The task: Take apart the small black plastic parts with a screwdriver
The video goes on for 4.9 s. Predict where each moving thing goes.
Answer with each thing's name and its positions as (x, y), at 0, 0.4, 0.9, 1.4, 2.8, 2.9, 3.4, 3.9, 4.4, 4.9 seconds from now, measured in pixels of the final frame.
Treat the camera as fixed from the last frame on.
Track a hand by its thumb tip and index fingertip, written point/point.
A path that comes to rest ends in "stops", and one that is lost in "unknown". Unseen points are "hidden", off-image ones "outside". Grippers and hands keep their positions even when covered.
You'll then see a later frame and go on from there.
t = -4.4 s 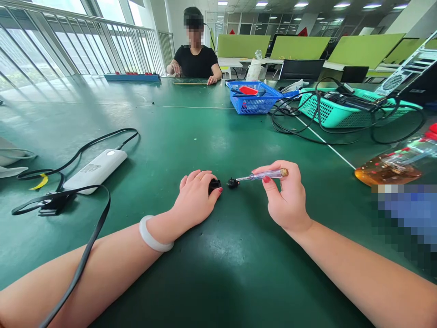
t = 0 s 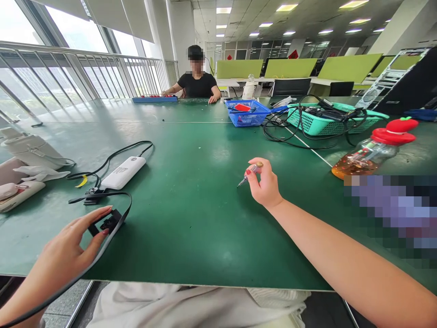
black plastic housing: (111, 223) (111, 222) (130, 222) (225, 193) stops
right hand: (247, 170)/(249, 163) (247, 171)/(248, 164) (247, 170)/(249, 163) (245, 172)/(248, 164) (250, 170)/(257, 162) (250, 170)/(257, 162) (247, 169)/(257, 156) (255, 166)/(255, 152) (255, 160)/(260, 152) (251, 164)/(255, 160)

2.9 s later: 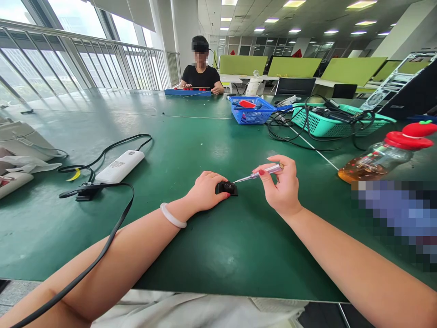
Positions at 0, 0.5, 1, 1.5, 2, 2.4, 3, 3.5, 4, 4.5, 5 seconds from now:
black insert with metal terminals: hidden hidden hidden hidden hidden hidden hidden (228, 193) (233, 204) stops
right hand: (259, 170)/(267, 161) (255, 168)/(266, 155) (265, 166)/(265, 150) (264, 159)/(269, 151) (258, 163)/(262, 159) (259, 165)/(262, 162) (260, 164)/(264, 161) (260, 164)/(263, 160) (257, 166)/(260, 161) (262, 170)/(266, 159) (241, 198)/(225, 197)

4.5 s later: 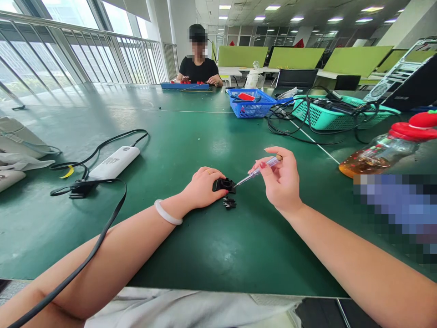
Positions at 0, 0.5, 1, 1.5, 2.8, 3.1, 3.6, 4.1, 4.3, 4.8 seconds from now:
clear-handled screwdriver: (259, 169) (258, 168) (257, 166) (259, 168) (245, 174) (246, 173) (263, 166) (258, 172) stops
black plastic housing: (224, 185) (224, 183) (226, 184) (226, 184) (222, 184) (222, 180) (223, 183) (223, 182) (222, 183) (217, 215)
left hand: (226, 192)/(226, 180) (226, 191)/(225, 181) (226, 191)/(226, 179) (227, 192)/(226, 180) (227, 192)/(230, 177) (225, 185)/(232, 172) (206, 177)/(216, 168) (229, 186)/(232, 172) (240, 207)/(242, 189) (226, 241)/(229, 238)
right hand: (259, 164)/(264, 153) (238, 194)/(221, 193) (264, 158)/(266, 150) (259, 171)/(259, 157) (247, 174)/(243, 165) (250, 172)/(249, 161) (266, 163)/(269, 149) (259, 166)/(259, 153) (258, 167)/(256, 154) (258, 169)/(255, 154)

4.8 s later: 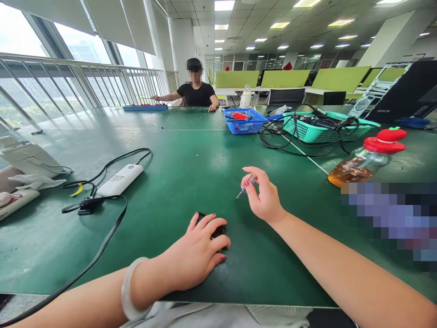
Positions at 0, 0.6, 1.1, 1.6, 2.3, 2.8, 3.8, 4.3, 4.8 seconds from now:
black plastic housing: (214, 228) (110, 227) (98, 231) hidden hidden hidden hidden hidden hidden
left hand: (222, 253)/(225, 249) (117, 232)/(115, 218) (97, 236)/(108, 228) unknown

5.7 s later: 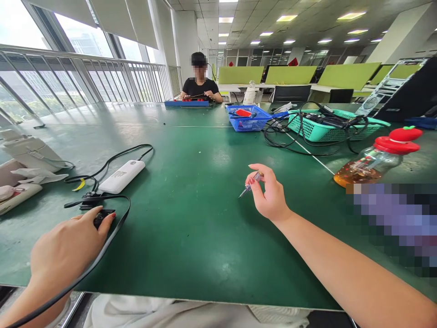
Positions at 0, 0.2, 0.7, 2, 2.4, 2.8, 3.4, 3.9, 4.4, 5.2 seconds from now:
clear-handled screwdriver: (251, 184) (251, 184) (250, 183) (252, 180) (252, 185) (254, 178) (253, 177) (255, 174) stops
black plastic housing: (104, 218) (104, 223) (202, 244) (226, 192) stops
left hand: (113, 214)/(101, 213) (113, 219)/(98, 213) (201, 246)/(210, 233) (228, 196)/(232, 185) stops
right hand: (252, 180)/(249, 168) (252, 180)/(248, 168) (251, 181)/(248, 169) (251, 180)/(252, 163) (252, 189)/(254, 173) (254, 180)/(260, 164) (255, 177)/(259, 164) (258, 167)/(262, 158) (257, 167)/(262, 160) (256, 171)/(262, 162)

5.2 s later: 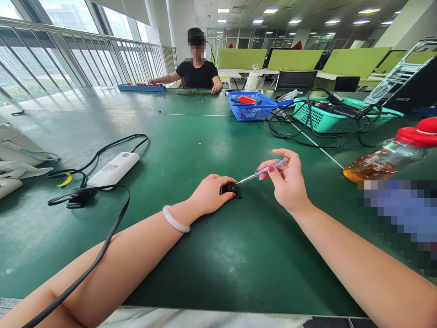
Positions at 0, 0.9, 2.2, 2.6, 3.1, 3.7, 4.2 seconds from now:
clear-handled screwdriver: (265, 169) (259, 173) (268, 175) (254, 187) (259, 181) (265, 171) (252, 179)
right hand: (266, 165)/(273, 155) (260, 165)/(264, 159) (269, 164)/(273, 154) (249, 190)/(246, 176) (254, 181)/(252, 169) (266, 164)/(271, 154) (251, 182)/(248, 165)

